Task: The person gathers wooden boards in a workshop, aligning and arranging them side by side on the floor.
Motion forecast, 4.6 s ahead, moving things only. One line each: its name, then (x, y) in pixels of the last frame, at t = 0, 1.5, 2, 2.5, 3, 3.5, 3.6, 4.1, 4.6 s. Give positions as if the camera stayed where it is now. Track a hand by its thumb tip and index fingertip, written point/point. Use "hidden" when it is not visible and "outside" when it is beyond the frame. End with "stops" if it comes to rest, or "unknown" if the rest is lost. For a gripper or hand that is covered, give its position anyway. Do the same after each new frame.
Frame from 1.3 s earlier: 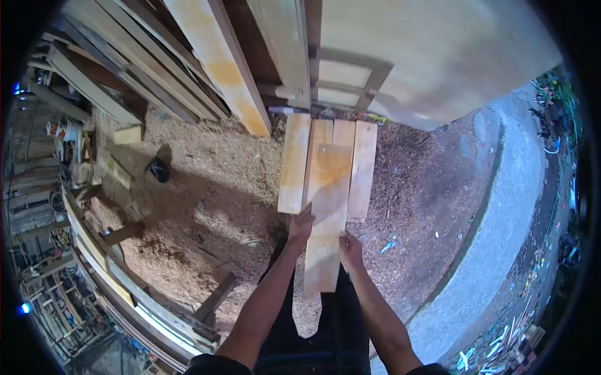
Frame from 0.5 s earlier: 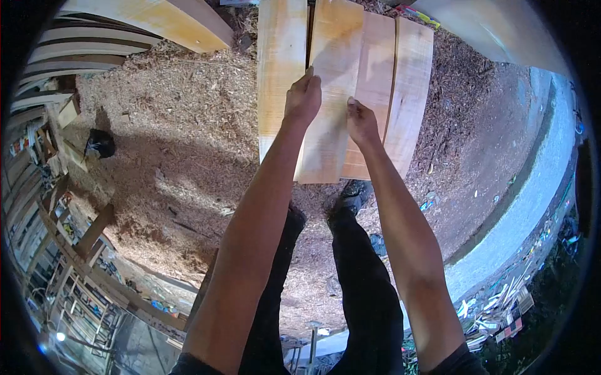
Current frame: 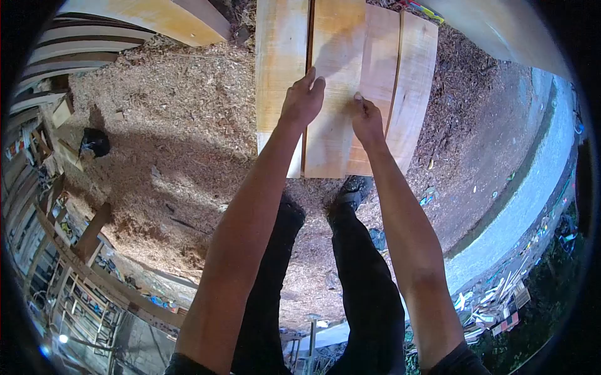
short orange-stained board: (334, 84) (293, 92) stops
left hand: (325, 79)/(315, 71) (187, 374)/(180, 358) (127, 374)/(126, 362) (90, 344)/(91, 335) (74, 333)/(76, 326) (73, 314)/(76, 309) (74, 312)/(77, 306) (67, 294)/(70, 290) (58, 261)/(62, 259)
right hand: (354, 94)/(351, 102) outside outside (60, 335)/(58, 328) (52, 319)/(50, 312) (54, 297)/(53, 290) (54, 299)/(53, 293) (52, 279)/(52, 275) (54, 248)/(53, 239)

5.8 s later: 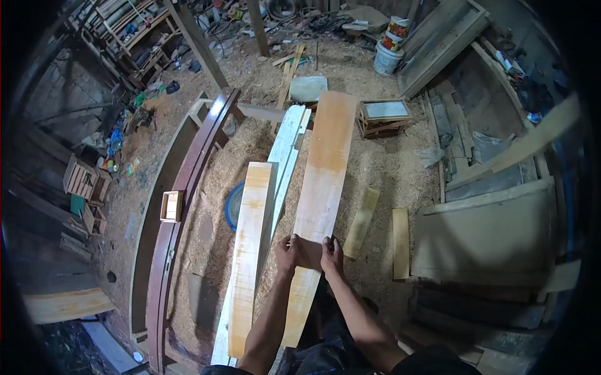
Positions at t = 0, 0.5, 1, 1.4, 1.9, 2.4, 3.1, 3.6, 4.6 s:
long plank with a solid orange end: (317, 206) (357, 261) (450, 313) (485, 353) outside outside outside outside outside
left hand: (291, 235)/(294, 239) (318, 306)/(320, 299) (407, 356)/(400, 355) outside outside outside outside outside outside
right hand: (325, 237)/(328, 237) (362, 313)/(362, 305) (426, 369)/(428, 362) outside outside outside outside outside outside

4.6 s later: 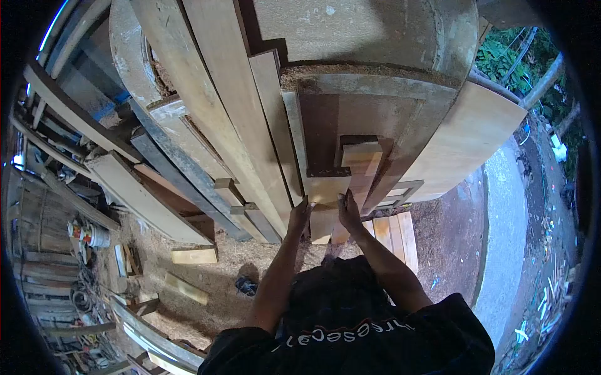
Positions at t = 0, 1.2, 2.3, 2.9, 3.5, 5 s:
long plank with a solid orange end: (325, 202) (325, 197) (304, 209) (249, 214) (239, 207) (244, 201)
left hand: (313, 203)/(308, 193) (312, 195)/(309, 192) (285, 206)/(284, 200) (219, 207)/(219, 203) (210, 193)/(212, 191) (202, 218)/(204, 216)
right hand: (340, 194)/(341, 185) (337, 188)/(346, 178) (311, 205)/(322, 199) (242, 204)/(250, 196) (227, 192)/(235, 190) (230, 216)/(234, 215)

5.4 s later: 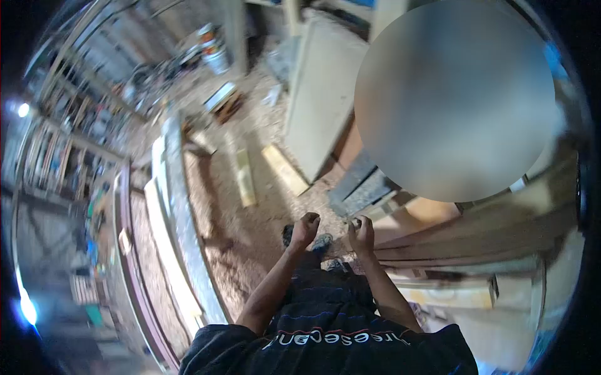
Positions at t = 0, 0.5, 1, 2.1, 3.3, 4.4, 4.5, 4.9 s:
long pale plank with yellow streaks: (169, 253) (169, 253) (169, 253) (161, 242) (143, 209) (216, 119) (237, 120) (314, 158)
left hand: (318, 218)/(316, 216) (250, 255)/(250, 254) (182, 272)/(183, 272) (154, 244)/(154, 246) (132, 233)/(135, 234) (177, 163)/(184, 168) (194, 169)/(202, 174) (255, 203)/(263, 203)
right hand: (351, 223)/(358, 217) (283, 240)/(285, 229) (200, 253)/(202, 245) (164, 231)/(166, 225) (135, 219)/(141, 219) (199, 171)/(209, 173) (221, 176)/(233, 177) (293, 214)/(301, 202)

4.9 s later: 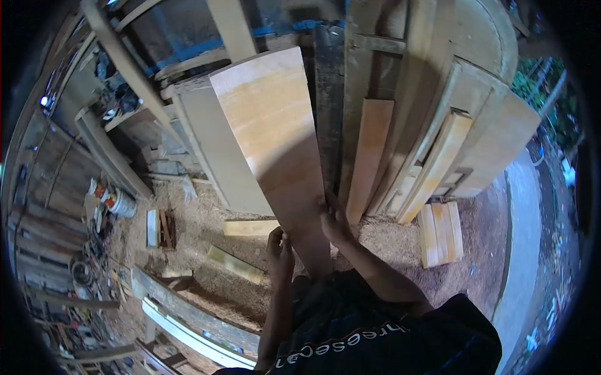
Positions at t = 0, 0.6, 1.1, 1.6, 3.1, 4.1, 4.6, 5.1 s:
long pale plank with yellow streaks: (284, 164) (350, 173) (367, 171) (380, 167) (371, 149) (367, 163) stops
left hand: (284, 233)/(286, 230) (331, 198)/(332, 193) (356, 168)/(355, 159) (369, 166)/(368, 160) (370, 139)/(365, 131) (276, 261)/(276, 264) (247, 273)/(248, 275) (230, 255)/(231, 258)
right hand: (321, 197)/(314, 189) (373, 184)/(372, 172) (384, 173)/(384, 165) (398, 160)/(397, 152) (382, 139)/(388, 130) (293, 241)/(294, 233) (255, 249)/(258, 241) (245, 222)/(249, 218)

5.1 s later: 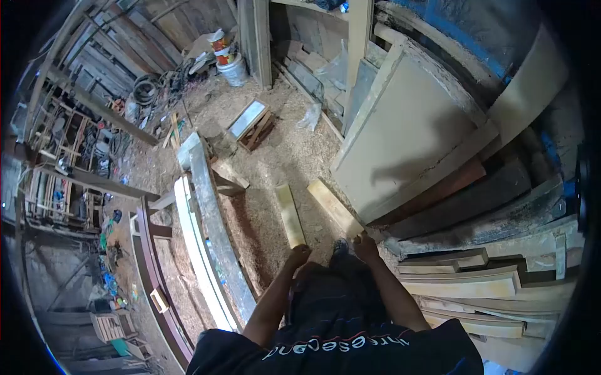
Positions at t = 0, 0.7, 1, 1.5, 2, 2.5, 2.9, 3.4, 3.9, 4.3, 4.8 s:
short pale board with a knot: (335, 208) (335, 208) (333, 208) (335, 223) (354, 241) (379, 306) (385, 352) (394, 374) outside outside (422, 363)
left hand: (310, 245)/(306, 244) (320, 208)/(327, 198) (325, 201)/(334, 191) (321, 225)/(329, 203) (333, 240)/(348, 215) (357, 294)/(389, 280) (379, 342)/(407, 339) (396, 362)/(416, 367) (419, 367)/(434, 374) (434, 374)/outside (428, 355)/(436, 357)
right hand: (353, 239)/(358, 236) (334, 220)/(344, 207) (337, 220)/(345, 206) (339, 236)/(352, 218) (354, 262)/(378, 240) (369, 315)/(400, 316) (366, 364)/(393, 368) outside outside outside (415, 369)/(423, 372)

